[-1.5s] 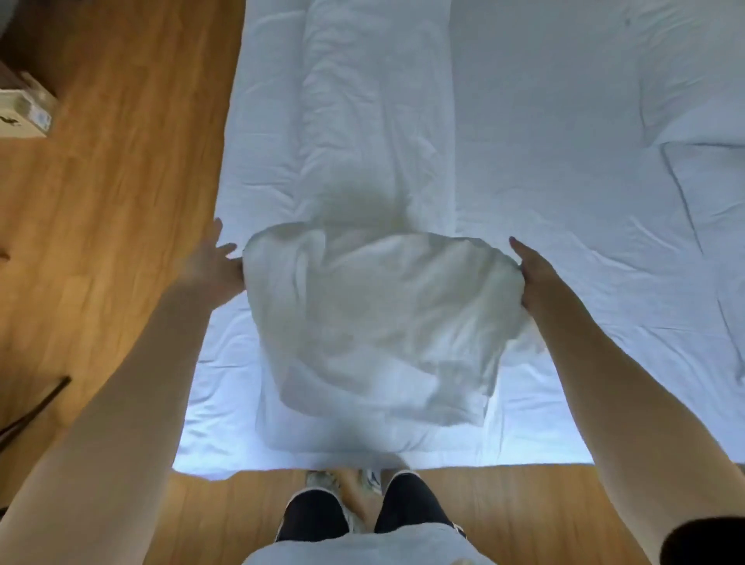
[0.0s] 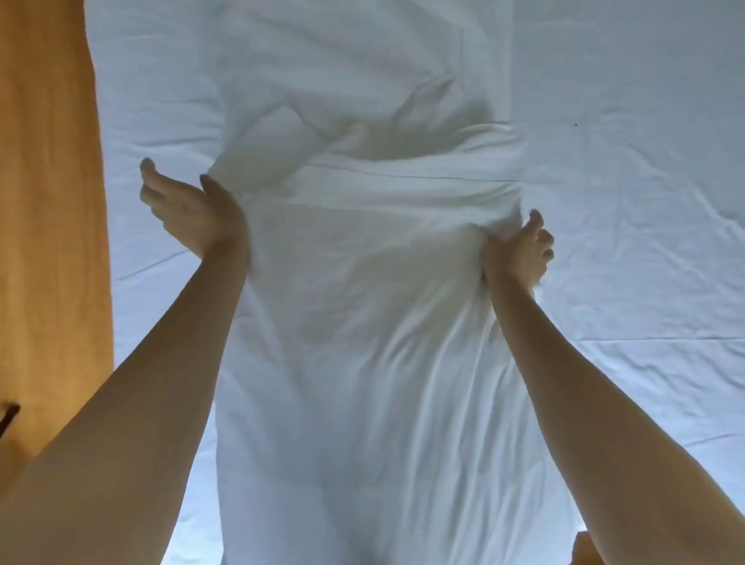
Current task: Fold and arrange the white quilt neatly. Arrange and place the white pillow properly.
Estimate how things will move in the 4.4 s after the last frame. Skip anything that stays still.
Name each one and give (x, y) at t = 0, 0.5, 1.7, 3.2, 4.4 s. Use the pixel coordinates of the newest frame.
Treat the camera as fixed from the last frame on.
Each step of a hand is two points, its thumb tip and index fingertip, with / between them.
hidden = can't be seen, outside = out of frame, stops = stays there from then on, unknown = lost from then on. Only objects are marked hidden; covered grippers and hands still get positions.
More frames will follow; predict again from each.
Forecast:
white quilt: (372, 280) (371, 259) (377, 273) (426, 97) (426, 97)
left hand: (196, 181)/(151, 158) (323, 225)/(305, 194) (311, 243)/(292, 213) outside outside
right hand: (502, 236)/(531, 211) (429, 199)/(444, 175) (452, 243)/(476, 218) outside outside

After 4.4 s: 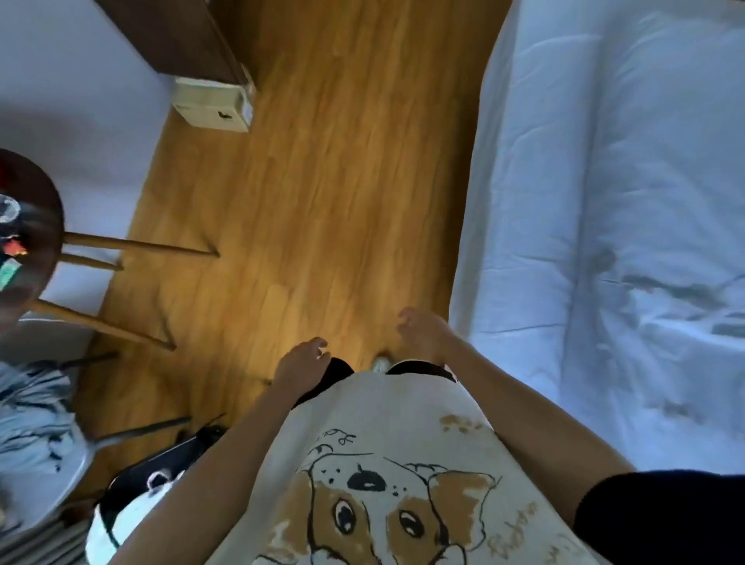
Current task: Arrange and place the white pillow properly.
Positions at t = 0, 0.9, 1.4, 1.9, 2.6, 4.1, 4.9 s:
white quilt: (675, 245) (675, 245) (675, 245) (675, 245) (675, 245) (675, 245) (583, 211)
left hand: (328, 352)/(327, 345) outside/(418, 1) outside outside outside outside outside
right hand: (399, 327)/(400, 317) (479, 8)/(476, 21) outside outside outside (705, 1)/(675, 18) (642, 72)/(608, 76)

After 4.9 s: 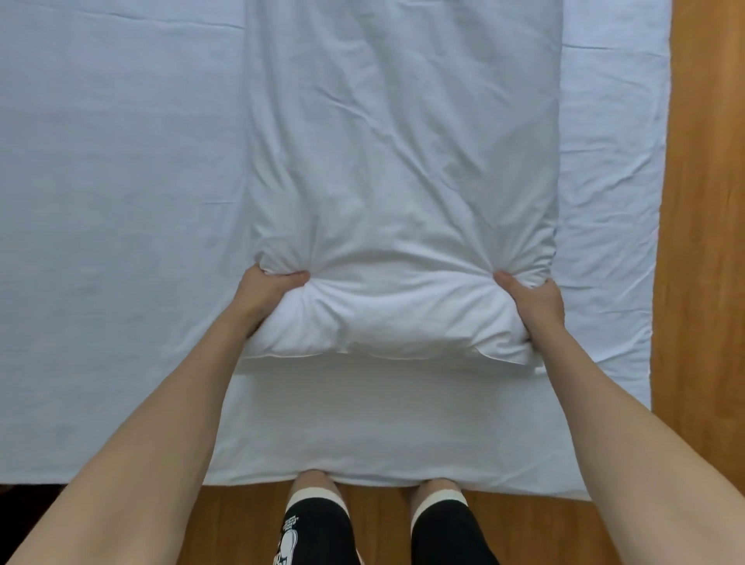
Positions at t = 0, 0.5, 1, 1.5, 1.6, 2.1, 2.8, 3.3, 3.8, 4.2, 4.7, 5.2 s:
white quilt: (402, 186) (417, 188) (337, 477) outside outside outside outside (348, 548) (343, 285) (351, 265) (350, 239) (341, 187)
left hand: (308, 273)/(289, 265) (290, 449)/(271, 407) outside outside outside outside outside unknown
right hand: (497, 270)/(527, 280) (600, 408)/(608, 396) outside outside outside outside outside outside outside (490, 111)/(586, 83) (497, 38)/(548, 41) outside

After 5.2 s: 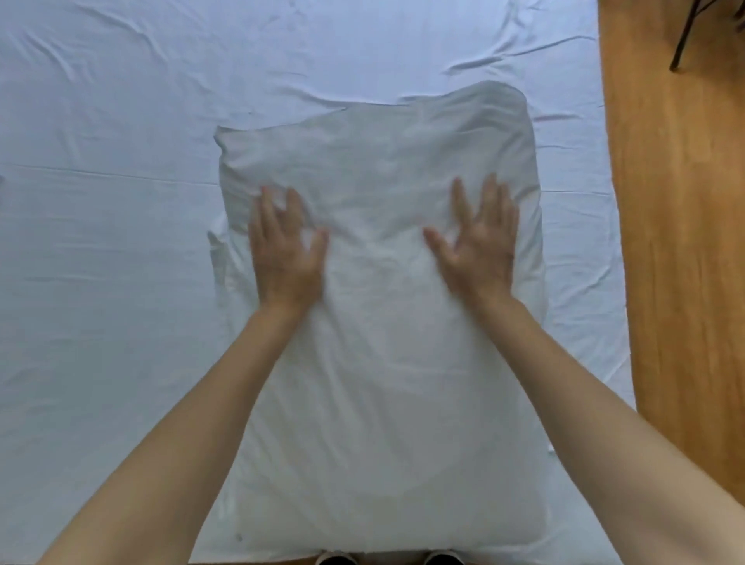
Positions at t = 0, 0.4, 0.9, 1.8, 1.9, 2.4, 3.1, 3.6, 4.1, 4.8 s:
white quilt: (382, 326) (383, 310) (385, 308) (381, 318) (382, 322) (339, 533) outside outside outside outside
left hand: (322, 230)/(291, 193) (349, 222)/(318, 179) (292, 300)/(235, 297) (299, 296)/(281, 307) (298, 305)/(277, 315) (205, 547)/(195, 553) outside outside outside outside
right hand: (429, 225)/(461, 180) (423, 222)/(464, 182) (480, 293)/(505, 285) (457, 284)/(466, 289) (462, 286)/(470, 298) (479, 507)/(471, 502) outside outside outside outside

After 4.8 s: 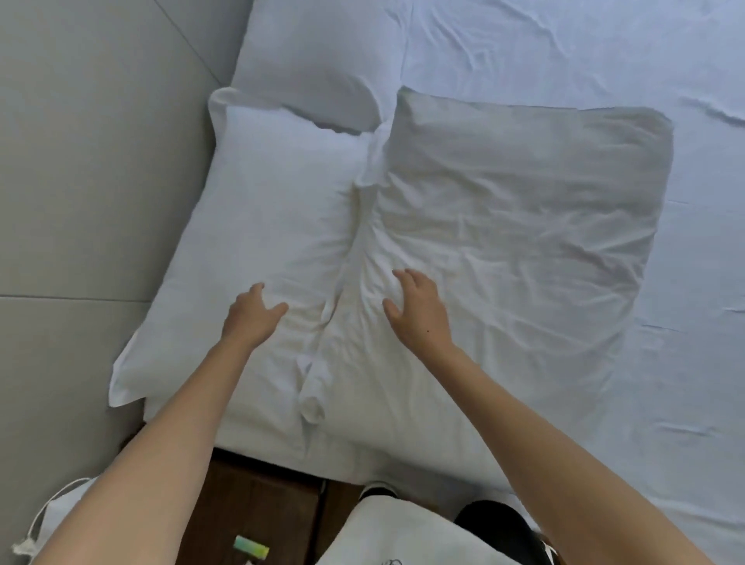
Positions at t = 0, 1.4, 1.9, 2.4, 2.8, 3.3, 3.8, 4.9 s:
white pillow: (250, 256) (248, 265) (292, 253) (674, 352) (685, 379) stops
left hand: (286, 303)/(258, 284) (168, 242)/(157, 255) (107, 235)/(101, 249) outside (732, 417)/(679, 376) (456, 443)/(445, 415) (400, 491)/(387, 461) (298, 301)/(294, 287)
right hand: (385, 297)/(398, 267) (258, 261)/(287, 247) (293, 236)/(335, 194) outside outside (593, 462)/(609, 435) (554, 504)/(562, 468) (424, 327)/(434, 307)

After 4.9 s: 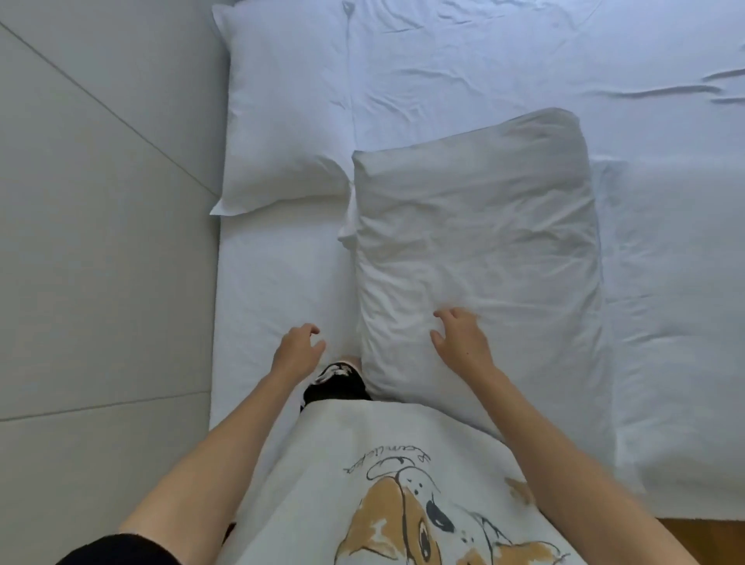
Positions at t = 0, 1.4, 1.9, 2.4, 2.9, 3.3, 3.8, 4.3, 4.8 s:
white pillow: (289, 105) (280, 127) (264, 182) (233, 219) (608, 317) (527, 313) (497, 323) (517, 335) outside
left hand: (322, 342)/(315, 332) (274, 155)/(248, 142) (257, 229)/(240, 219) (176, 207)/(134, 175) (460, 368)/(398, 324) (489, 410)/(407, 392) (463, 365)/(392, 323) (467, 370)/(423, 325) outside/(713, 307)
right hand: (435, 329)/(439, 311) (316, 146)/(332, 121) (313, 214)/(316, 200) (306, 177)/(312, 163) (670, 298)/(720, 279) (604, 386)/(643, 352) (541, 348)/(610, 315) (586, 356)/(605, 320) outside

